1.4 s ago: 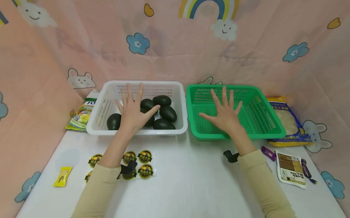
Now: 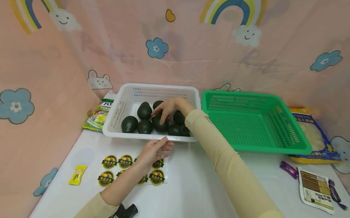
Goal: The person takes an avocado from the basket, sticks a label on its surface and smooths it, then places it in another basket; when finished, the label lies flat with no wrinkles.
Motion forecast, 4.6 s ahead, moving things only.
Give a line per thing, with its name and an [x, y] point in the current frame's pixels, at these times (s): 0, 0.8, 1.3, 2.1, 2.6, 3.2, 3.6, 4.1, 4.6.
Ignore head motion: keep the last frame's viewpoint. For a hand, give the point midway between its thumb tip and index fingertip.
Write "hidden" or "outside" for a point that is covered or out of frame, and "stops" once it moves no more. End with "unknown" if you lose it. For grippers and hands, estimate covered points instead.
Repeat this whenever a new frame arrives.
dark green avocado: [160, 123] [160, 124] [175, 115] [209, 166] [209, 167] [206, 168] [207, 169] [206, 170] [213, 168]
clear sheet of round labels: [133, 169] [133, 169] [133, 169] [133, 169] [133, 169] [133, 169] [133, 169] [135, 171] [152, 183]
round black and yellow label: [158, 162] [158, 162] [158, 162] [158, 162] [158, 162] [158, 162] [158, 162] [158, 162] [174, 175]
left hand: [170, 141] [171, 141] [171, 141] [171, 141] [171, 141] [171, 140] [172, 144] [159, 166] [176, 180]
right hand: [156, 120] [158, 126] [171, 117] [205, 168] [204, 167] [203, 170] [203, 170] [194, 172] [180, 177]

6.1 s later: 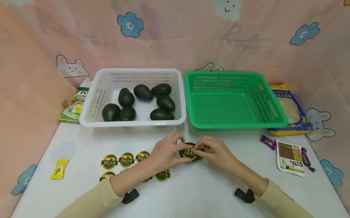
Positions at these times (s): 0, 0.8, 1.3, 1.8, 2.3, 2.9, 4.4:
dark green avocado: [190, 151] [193, 152] [212, 126] [207, 121] [223, 111] stops
dark green avocado: [162, 115] [162, 115] [162, 115] [162, 115] [162, 115] [162, 115] [171, 117]
round black and yellow label: [189, 152] [190, 153] [209, 124] [214, 114] [219, 105] hidden hidden
left hand: [192, 154] [195, 155] [213, 129] [214, 116] [168, 133] [157, 129] [157, 127]
right hand: [196, 153] [203, 141] [217, 132] [214, 132] [198, 139] [149, 106] [169, 119]

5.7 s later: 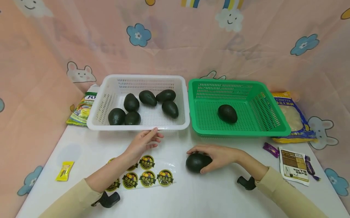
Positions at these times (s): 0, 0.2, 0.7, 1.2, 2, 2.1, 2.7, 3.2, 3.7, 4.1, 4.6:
dark green avocado: [199, 162] [199, 164] [197, 165] [198, 165] [199, 165] [199, 165] [198, 165] [199, 166] [200, 167] [214, 133] [210, 125]
clear sheet of round labels: [139, 171] [139, 171] [142, 170] [158, 176] [152, 181] stops
round black and yellow label: [147, 162] [147, 162] [150, 161] [163, 167] [195, 159] [198, 162] [198, 163] [197, 165] [197, 168] [209, 132] hidden
left hand: [160, 132] [159, 143] [147, 164] [159, 170] [189, 162] [193, 165] [197, 166] [200, 168] [203, 170] [215, 137] [218, 121]
right hand: [195, 164] [195, 164] [186, 162] [171, 166] [200, 157] [204, 159] [203, 161] [204, 168] [210, 142] [220, 137] [219, 137]

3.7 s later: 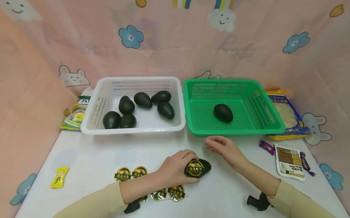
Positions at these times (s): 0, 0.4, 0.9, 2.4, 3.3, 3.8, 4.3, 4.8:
dark green avocado: [197, 168] [210, 133] [206, 125] stops
dark green avocado: [128, 122] [128, 122] [128, 122] [128, 122] [129, 124] [146, 112] [195, 159] [191, 158]
round black and yellow label: [194, 168] [205, 133] hidden [200, 128] stops
left hand: [200, 171] [211, 137] [214, 121] [151, 137] [151, 137] [151, 137] [151, 141] [137, 176]
right hand: [207, 142] [216, 136] [215, 136] [128, 117] [132, 125] [145, 112] [194, 157] [189, 158]

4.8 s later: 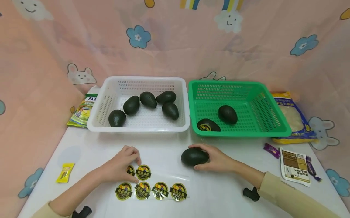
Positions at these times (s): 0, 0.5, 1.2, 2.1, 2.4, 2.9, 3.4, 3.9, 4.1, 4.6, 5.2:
dark green avocado: [195, 157] [194, 154] [188, 155] [185, 139] [185, 139] [185, 139] [185, 139] [184, 141] [182, 146] [180, 154] [182, 154]
clear sheet of round labels: [152, 182] [159, 182] [170, 182] [181, 183] [182, 183] [176, 187] stops
round black and yellow label: [143, 173] [151, 171] [160, 172] [171, 172] [171, 174] [180, 158] [183, 163] [184, 161] [186, 150] [183, 158] [183, 157]
left hand: [140, 175] [146, 174] [155, 175] [165, 175] [166, 177] [162, 176] [172, 148] [185, 145] [183, 149] [182, 158] [184, 156]
right hand: [192, 158] [193, 155] [187, 157] [182, 169] [180, 175] [189, 159] [192, 161] [193, 160] [194, 153] [190, 157] [191, 156]

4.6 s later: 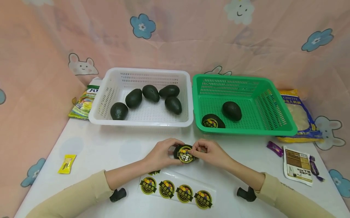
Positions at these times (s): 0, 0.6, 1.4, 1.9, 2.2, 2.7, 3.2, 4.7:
dark green avocado: [184, 153] [186, 152] [187, 153] [187, 155] [190, 155] [217, 105] [212, 102] [212, 102]
dark green avocado: [151, 93] [151, 93] [151, 93] [151, 93] [151, 93] [151, 93] [151, 93] [150, 112]
round black and yellow label: [186, 154] [186, 154] [186, 155] [185, 155] [187, 155] [218, 105] [208, 101] [208, 101]
left hand: [185, 155] [187, 153] [185, 156] [191, 155] [194, 155] [222, 106] [204, 137] [159, 130]
right hand: [192, 153] [193, 153] [192, 155] [193, 152] [213, 136] [218, 135] [216, 137] [143, 113]

